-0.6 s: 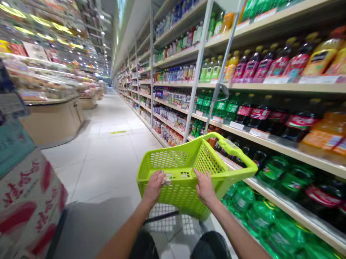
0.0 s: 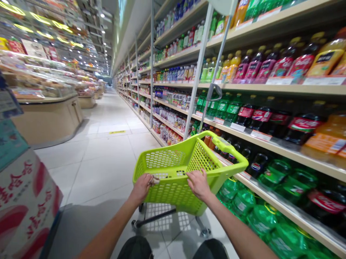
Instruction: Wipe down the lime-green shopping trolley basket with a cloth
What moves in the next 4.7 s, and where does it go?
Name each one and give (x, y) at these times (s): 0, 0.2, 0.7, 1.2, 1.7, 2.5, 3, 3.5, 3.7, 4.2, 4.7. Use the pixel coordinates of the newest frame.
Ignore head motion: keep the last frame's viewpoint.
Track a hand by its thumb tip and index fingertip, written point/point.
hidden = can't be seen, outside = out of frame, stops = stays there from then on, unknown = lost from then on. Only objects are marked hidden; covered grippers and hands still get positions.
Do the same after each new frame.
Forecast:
lime-green shopping trolley: (185, 175) (181, 173) (167, 170) (168, 178) (168, 177) (166, 172) stops
crumpled whitish cloth: (155, 181) (155, 182) (159, 185) (147, 193) (153, 196) (168, 190) (187, 195) (184, 195) (160, 199) (180, 202) (182, 217)
left hand: (150, 182)/(154, 180) (150, 183)/(155, 179) (152, 189)/(156, 181) (147, 196)/(152, 188) (151, 197)/(156, 189) (163, 201)/(164, 181) (145, 197)/(153, 187) (152, 195)/(159, 186) (154, 195)/(159, 187) (149, 195)/(156, 187) (148, 197)/(156, 188)
right hand: (189, 179)/(186, 174) (188, 174)/(184, 170) (181, 177)/(176, 166) (189, 189)/(182, 176) (190, 188)/(186, 176) (167, 195)/(170, 180) (187, 195)/(183, 185) (183, 194)/(180, 185) (162, 203)/(156, 197) (182, 207)/(178, 198) (185, 212)/(181, 206)

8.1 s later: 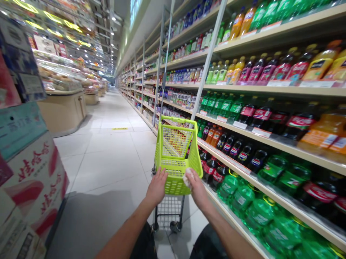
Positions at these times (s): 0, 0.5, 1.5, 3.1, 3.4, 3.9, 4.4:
lime-green shopping trolley: (177, 158) (178, 159) (179, 159) (180, 158) (179, 160) (175, 164) (173, 164)
crumpled whitish cloth: (188, 177) (185, 179) (184, 182) (206, 176) (216, 181) (195, 169) (182, 168)
left hand: (163, 183)/(168, 174) (165, 185)/(172, 175) (160, 186)/(167, 171) (187, 186)/(190, 182) (174, 175)/(180, 162) (156, 162)/(163, 151) (159, 168)/(165, 154)
right hand: (189, 183)/(183, 174) (193, 181)/(187, 172) (189, 185)/(183, 174) (210, 181)/(204, 173) (218, 185)/(214, 177) (199, 176)/(194, 168) (186, 172)/(182, 165)

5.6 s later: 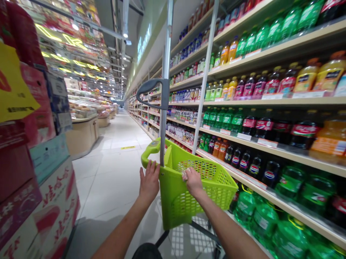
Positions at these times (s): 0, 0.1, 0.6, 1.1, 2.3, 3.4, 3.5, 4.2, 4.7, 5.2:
crumpled whitish cloth: (186, 175) (172, 172) (179, 174) (189, 182) (221, 189) (230, 197) (227, 196) (207, 188) (194, 194) (182, 210)
left hand: (153, 178)/(159, 165) (155, 176)/(160, 165) (171, 180)/(177, 171) (166, 180)/(172, 170) (168, 184)/(171, 170) (167, 185)/(172, 171) (167, 185)/(172, 172) (166, 186)/(172, 172) (165, 188)/(172, 174) (142, 178)/(147, 162)
right hand: (184, 176)/(181, 173) (173, 173)/(171, 168) (182, 178)/(179, 173) (191, 186)/(187, 179) (221, 190)/(217, 185) (232, 203)/(229, 192) unknown

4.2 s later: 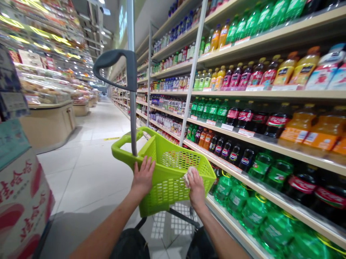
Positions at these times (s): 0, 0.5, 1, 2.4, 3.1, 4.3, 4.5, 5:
lime-green shopping trolley: (165, 171) (165, 174) (166, 176) (166, 179) (166, 175) (166, 173) stops
crumpled whitish cloth: (189, 176) (177, 182) (164, 198) (158, 185) (182, 195) (199, 195) (207, 180) (214, 183)
left hand: (148, 176)/(155, 162) (147, 178)/(156, 164) (121, 170)/(127, 152) (118, 171)/(130, 155) (149, 173)/(157, 164) (155, 176)/(163, 166) stops
right hand: (191, 187)/(187, 178) (177, 189)/(172, 183) (163, 198)/(157, 191) (159, 190)/(153, 184) (182, 195)/(176, 190) (200, 195)/(195, 188) (208, 190)/(204, 181) (215, 190)/(211, 180)

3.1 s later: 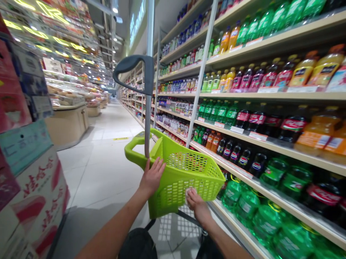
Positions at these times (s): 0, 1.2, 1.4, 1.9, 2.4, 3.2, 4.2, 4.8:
lime-green shopping trolley: (175, 175) (174, 173) (174, 172) (173, 172) (172, 176) (175, 179) (176, 157) (183, 167)
crumpled whitish cloth: (190, 196) (207, 196) (215, 182) (223, 185) (213, 175) (190, 164) (188, 180) (148, 109)
left hand: (158, 172)/(166, 164) (164, 175)/(171, 166) (165, 175)/(171, 166) (165, 176)/(171, 166) (164, 179)/(171, 167) (135, 170)/(144, 156) (140, 166)/(144, 151) (141, 172)/(152, 156)
right hand: (190, 196)/(184, 190) (208, 197)/(203, 189) (216, 192)/(212, 183) (224, 192)/(220, 182) (216, 173)/(213, 165) (179, 172)/(178, 162) (190, 182)/(187, 179) (149, 121)/(141, 120)

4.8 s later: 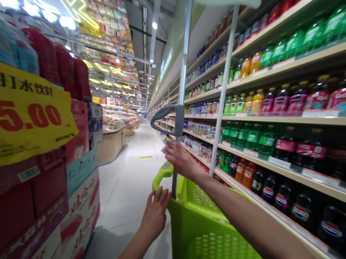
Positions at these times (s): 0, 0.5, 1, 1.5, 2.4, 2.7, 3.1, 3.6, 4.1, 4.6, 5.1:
lime-green shopping trolley: (205, 216) (207, 219) (211, 219) (211, 219) (207, 213) (208, 212) (207, 208) (208, 208) (198, 209) (198, 203) (188, 196)
crumpled whitish cloth: (168, 149) (170, 176) (187, 200) (184, 224) (179, 191) (178, 234) (181, 222) (184, 220) (222, 214) (177, 195) (193, 194)
left hand: (159, 212)/(171, 193) (164, 209)/(173, 189) (187, 211)/(186, 207) (182, 203)/(178, 197) (166, 194)/(170, 186) (170, 194)/(173, 186) (171, 193)/(174, 186) (168, 192)/(172, 186) (159, 191)/(163, 186) (166, 194)/(169, 189) (174, 192)/(178, 185)
right hand: (169, 161)/(161, 160) (182, 182)/(173, 181) (193, 199)/(191, 191) (184, 218)/(185, 205) (173, 199)/(166, 197) (171, 238)/(168, 240) (177, 229)/(172, 227) (180, 222)/(174, 215) (223, 221)/(214, 208) (180, 203)/(175, 193) (196, 203)/(191, 190)

